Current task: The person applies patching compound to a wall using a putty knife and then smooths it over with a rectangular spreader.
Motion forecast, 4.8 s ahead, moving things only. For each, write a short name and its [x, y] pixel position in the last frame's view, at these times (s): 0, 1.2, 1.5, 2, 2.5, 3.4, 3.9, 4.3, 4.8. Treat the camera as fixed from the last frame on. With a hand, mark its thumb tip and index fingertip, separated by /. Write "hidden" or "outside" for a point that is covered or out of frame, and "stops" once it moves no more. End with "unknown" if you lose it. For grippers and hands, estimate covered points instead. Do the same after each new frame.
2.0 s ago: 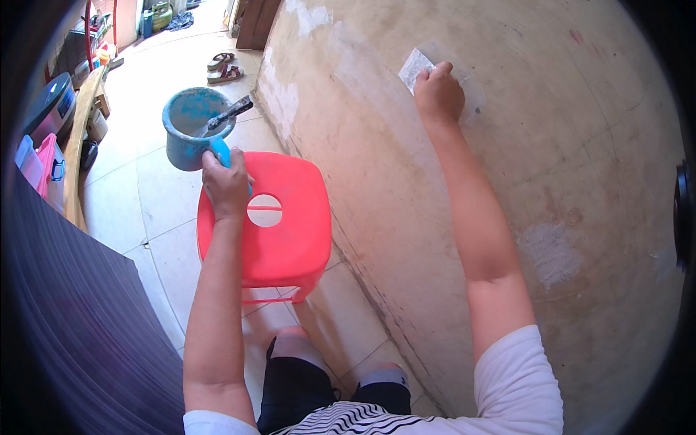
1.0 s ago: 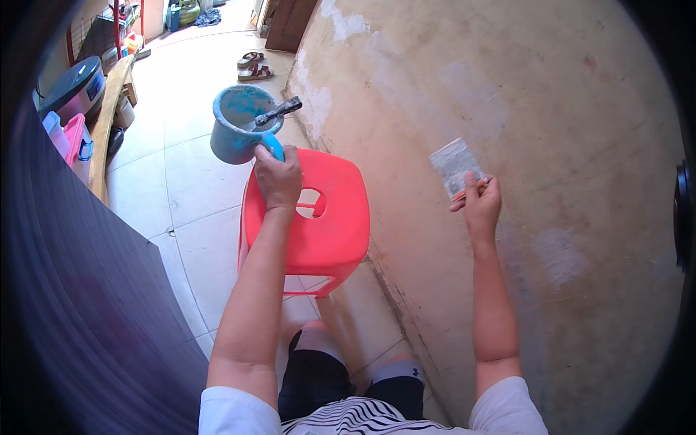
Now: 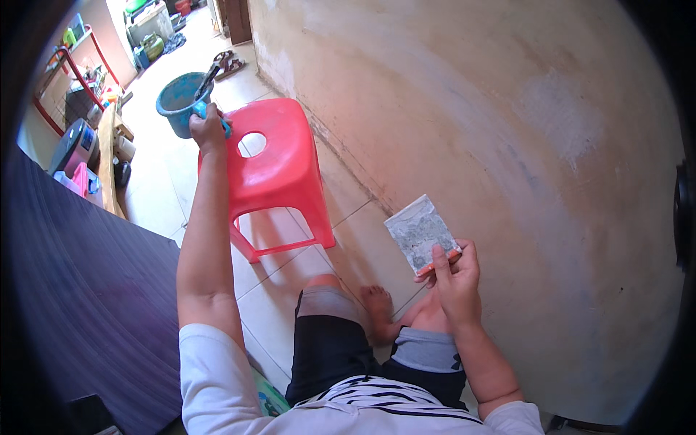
blue plastic dipper with handle: [186, 102] [392, 237] [410, 252] [393, 246] [388, 246] [401, 249] [404, 262] [403, 265] [420, 238]
rectangular spreader with orange edge: [422, 234] [431, 272] [383, 274] [370, 282] [374, 279] [377, 270] [378, 276] [370, 284] [389, 247]
black-handled putty knife: [206, 83] [378, 238] [426, 281] [414, 276] [411, 274] [410, 275] [423, 278] [426, 292] [436, 262]
left hand: [214, 103]/[215, 112] [378, 304]/[392, 280] [387, 330]/[399, 301] [387, 311]/[400, 304] [374, 302]/[394, 313] [371, 287]/[384, 297] [369, 295]/[380, 305] [361, 299]/[376, 306] [379, 263]/[389, 276]
right hand: [437, 249]/[445, 248] [451, 298]/[452, 289] [404, 298]/[406, 297] [391, 303]/[390, 304] [387, 299]/[390, 304] [414, 283]/[425, 274] [431, 291]/[438, 282] [434, 302]/[440, 294] [446, 270]/[449, 259]

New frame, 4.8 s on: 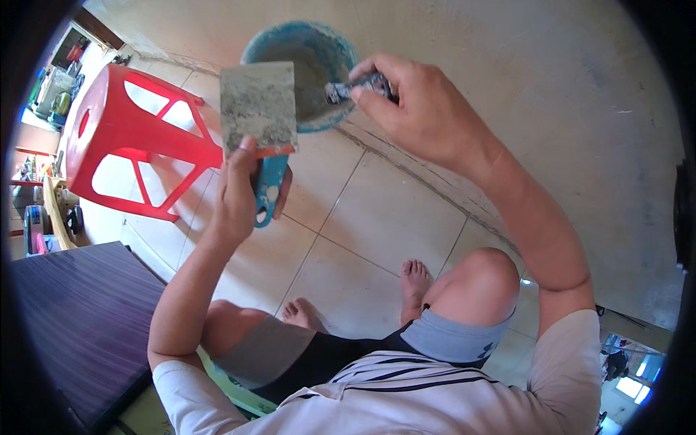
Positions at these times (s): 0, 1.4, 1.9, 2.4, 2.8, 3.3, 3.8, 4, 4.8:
blue plastic dipper with handle: [303, 74] [313, 142] [312, 144] [276, 141] [277, 144] [278, 141] stops
rectangular spreader with orange edge: [259, 109] [284, 168] [283, 168] [250, 166] [251, 168] [250, 166] stops
black-handled putty knife: [340, 92] [364, 146] [375, 163] [395, 174] [411, 171] [401, 163] [427, 176] [446, 190] [457, 206]
left hand: [246, 137]/[290, 154] [274, 185]/[304, 198] [273, 184]/[300, 198] [245, 180]/[272, 184] [244, 182]/[272, 187] [244, 180]/[272, 182] stops
right hand: [363, 97]/[366, 84] [399, 156]/[394, 151] [413, 180]/[398, 172] [406, 188]/[404, 186] [425, 188]/[424, 188] [415, 179]/[414, 179] [442, 191]/[442, 193] [459, 202]/[460, 205] [467, 218]/[467, 220]

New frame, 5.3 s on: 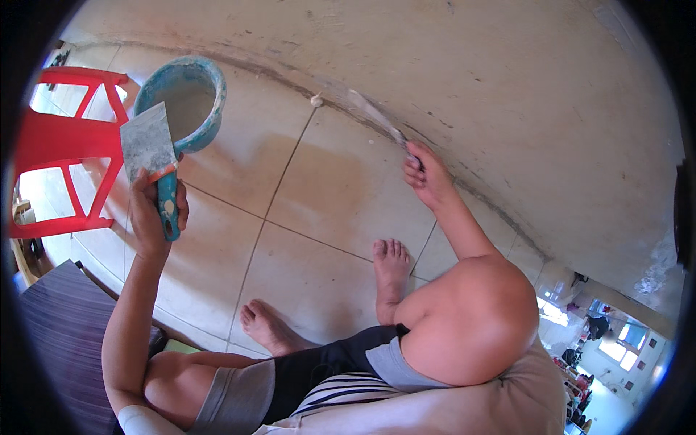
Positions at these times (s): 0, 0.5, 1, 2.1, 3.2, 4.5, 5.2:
black-handled putty knife: [391, 129] [440, 167] [477, 181] [452, 164] [441, 172] [303, 140] [307, 140]
right hand: [412, 147]/[412, 150] [453, 190]/[460, 179] [478, 199]/[487, 195] [466, 176]/[462, 179] [451, 192]/[447, 194] [292, 147]/[290, 151] [296, 148]/[296, 153]

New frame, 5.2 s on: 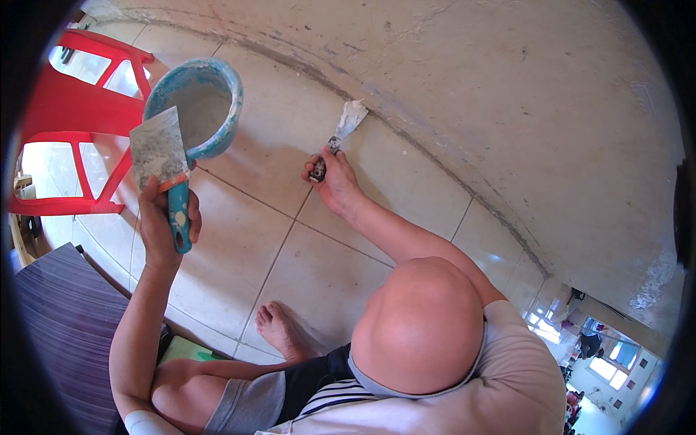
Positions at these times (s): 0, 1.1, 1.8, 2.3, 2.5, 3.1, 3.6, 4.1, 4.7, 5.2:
blue plastic dipper with handle: [195, 108] [191, 108] [191, 107] [185, 111] [182, 113] [183, 116] [193, 114] [201, 115] [197, 117] [193, 111]
black-handled putty knife: [337, 139] [352, 117] [392, 117] [375, 112] [411, 132] [386, 173] [349, 149] [349, 138] [391, 101] [400, 84]
left hand: [150, 174]/[191, 163] [147, 173]/[190, 165] [146, 173]/[194, 169] [147, 170]/[192, 169] [146, 174]/[191, 174] [145, 177]/[192, 177] [150, 180]/[197, 177] [156, 181]/[201, 179] [157, 182]/[201, 186] [153, 181]/[196, 189]
right hand: [325, 148]/[324, 153] [357, 129]/[343, 140] [410, 134]/[409, 137] [392, 126]/[393, 132] [422, 140]/[422, 147] [390, 177]/[388, 184] [340, 157]/[337, 163] [346, 135]/[339, 143] [411, 93]/[402, 105] [437, 86]/[412, 91]

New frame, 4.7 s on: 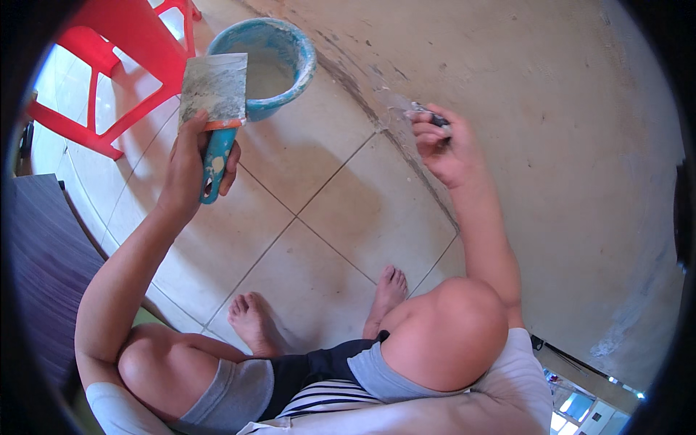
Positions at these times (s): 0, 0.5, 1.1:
blue plastic dipper with handle: [263, 66] [266, 57] [256, 50]
rectangular spreader with orange edge: [214, 90] [215, 83] [205, 78]
black-handled putty knife: [415, 109] [427, 96] [467, 121]
right hand: [433, 106]/[424, 113] [455, 102]/[436, 102] [489, 129]/[465, 128]

